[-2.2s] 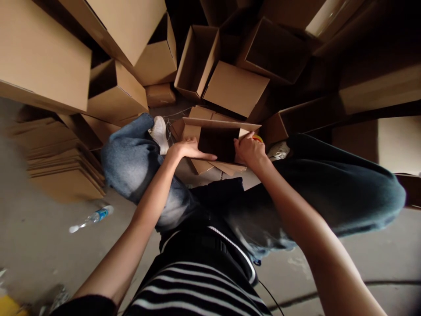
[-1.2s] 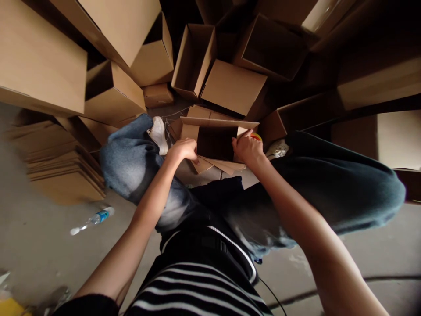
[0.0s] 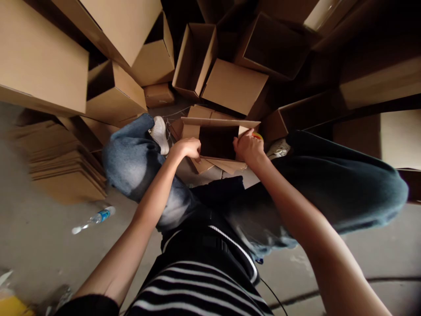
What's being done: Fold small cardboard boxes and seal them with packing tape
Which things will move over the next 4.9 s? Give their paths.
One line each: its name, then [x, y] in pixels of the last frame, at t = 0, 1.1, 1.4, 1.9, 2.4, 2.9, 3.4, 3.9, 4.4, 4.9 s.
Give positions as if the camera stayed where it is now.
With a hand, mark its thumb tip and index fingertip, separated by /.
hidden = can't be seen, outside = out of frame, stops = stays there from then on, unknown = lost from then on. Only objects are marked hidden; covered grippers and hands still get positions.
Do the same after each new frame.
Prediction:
right hand: [237, 138]/[254, 128] [237, 137]/[253, 127] [237, 137]/[254, 127] [237, 137]/[253, 127] [236, 136]/[251, 127] [237, 137]/[254, 127] [236, 136]/[252, 127] [202, 164]/[215, 159] [203, 158]/[215, 157] [207, 159]/[215, 155]

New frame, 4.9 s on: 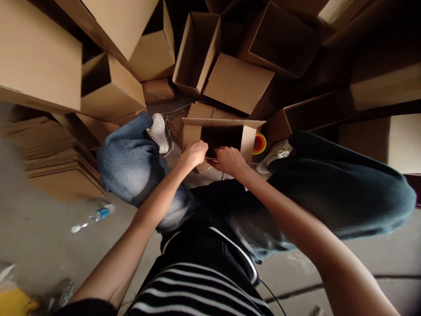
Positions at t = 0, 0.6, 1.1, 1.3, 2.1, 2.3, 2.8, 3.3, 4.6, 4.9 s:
left hand: [199, 157]/[202, 155] [203, 162]/[200, 157] [206, 163]/[204, 159] [205, 163]/[204, 159] [203, 162]/[205, 160] [203, 162]/[204, 160] [212, 158]/[204, 152] [196, 152]/[193, 145] [198, 144]/[194, 144] [207, 130]/[195, 140]
right hand: [209, 160]/[216, 156] [204, 159]/[215, 155] [222, 160]/[238, 153] [228, 163]/[242, 153] [230, 159]/[238, 151] [227, 161]/[237, 151] [224, 165]/[232, 158] [222, 164]/[232, 156] [223, 158]/[231, 155] [223, 155]/[229, 151]

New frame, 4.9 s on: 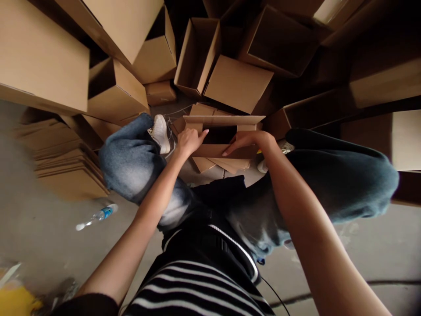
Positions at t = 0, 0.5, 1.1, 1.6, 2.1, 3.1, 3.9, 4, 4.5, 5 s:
left hand: [207, 129]/[196, 139] [208, 128]/[206, 135] [221, 133]/[218, 137] [222, 130]/[214, 139] [223, 132]/[216, 138] [221, 134]/[217, 138] [222, 134]/[216, 140] stops
right hand: [223, 154]/[229, 150] [221, 151]/[219, 139] [220, 137]/[221, 139] [219, 137]/[221, 139] [220, 136]/[221, 138] [220, 137]/[221, 139] stops

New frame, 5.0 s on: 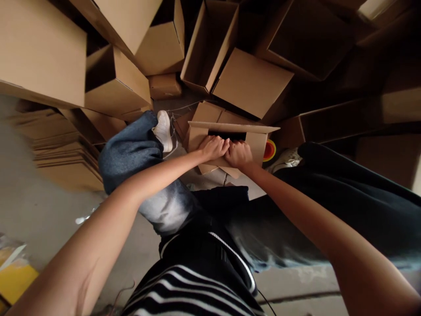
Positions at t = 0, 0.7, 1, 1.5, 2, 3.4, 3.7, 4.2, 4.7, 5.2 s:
small brown cardboard box: [228, 146] [227, 145] [228, 146] [235, 140] stops
left hand: [228, 141]/[220, 147] [227, 141]/[219, 147] [230, 149]/[219, 151] [238, 142]/[224, 146] [238, 140]/[225, 145] [241, 140]/[226, 147] [240, 139]/[235, 140] [237, 141]/[249, 131] [236, 135]/[244, 115] [242, 141]/[247, 121]
right hand: [226, 144]/[226, 147] [226, 145]/[227, 148] [229, 150]/[232, 150] [234, 145]/[236, 147] [234, 142]/[237, 147] [240, 139]/[239, 121] [241, 137]/[242, 114] [243, 137]/[244, 113] stops

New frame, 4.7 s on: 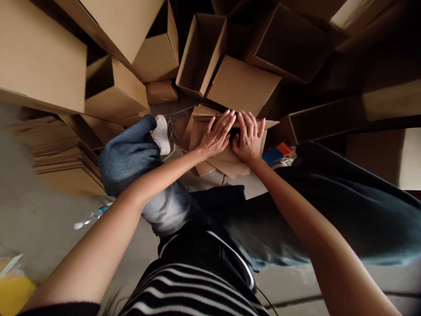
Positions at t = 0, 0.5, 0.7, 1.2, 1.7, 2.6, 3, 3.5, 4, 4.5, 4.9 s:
left hand: [229, 135]/[236, 116] [235, 140]/[239, 122] [233, 141]/[237, 122] [232, 139]/[239, 122] [232, 141]/[240, 123] [232, 142]/[236, 127] [230, 145]/[233, 131] [239, 139]/[242, 131] [226, 112]/[221, 120] [224, 122]/[220, 127] [226, 127]/[224, 127]
right hand: [236, 136]/[237, 113] [237, 135]/[236, 113] [235, 134]/[234, 114] [233, 132]/[235, 112] [233, 133]/[235, 114] [233, 134]/[232, 120] [232, 137]/[231, 130] [231, 135]/[231, 128] [228, 135]/[227, 129] [231, 127]/[231, 127] [228, 133]/[231, 125]

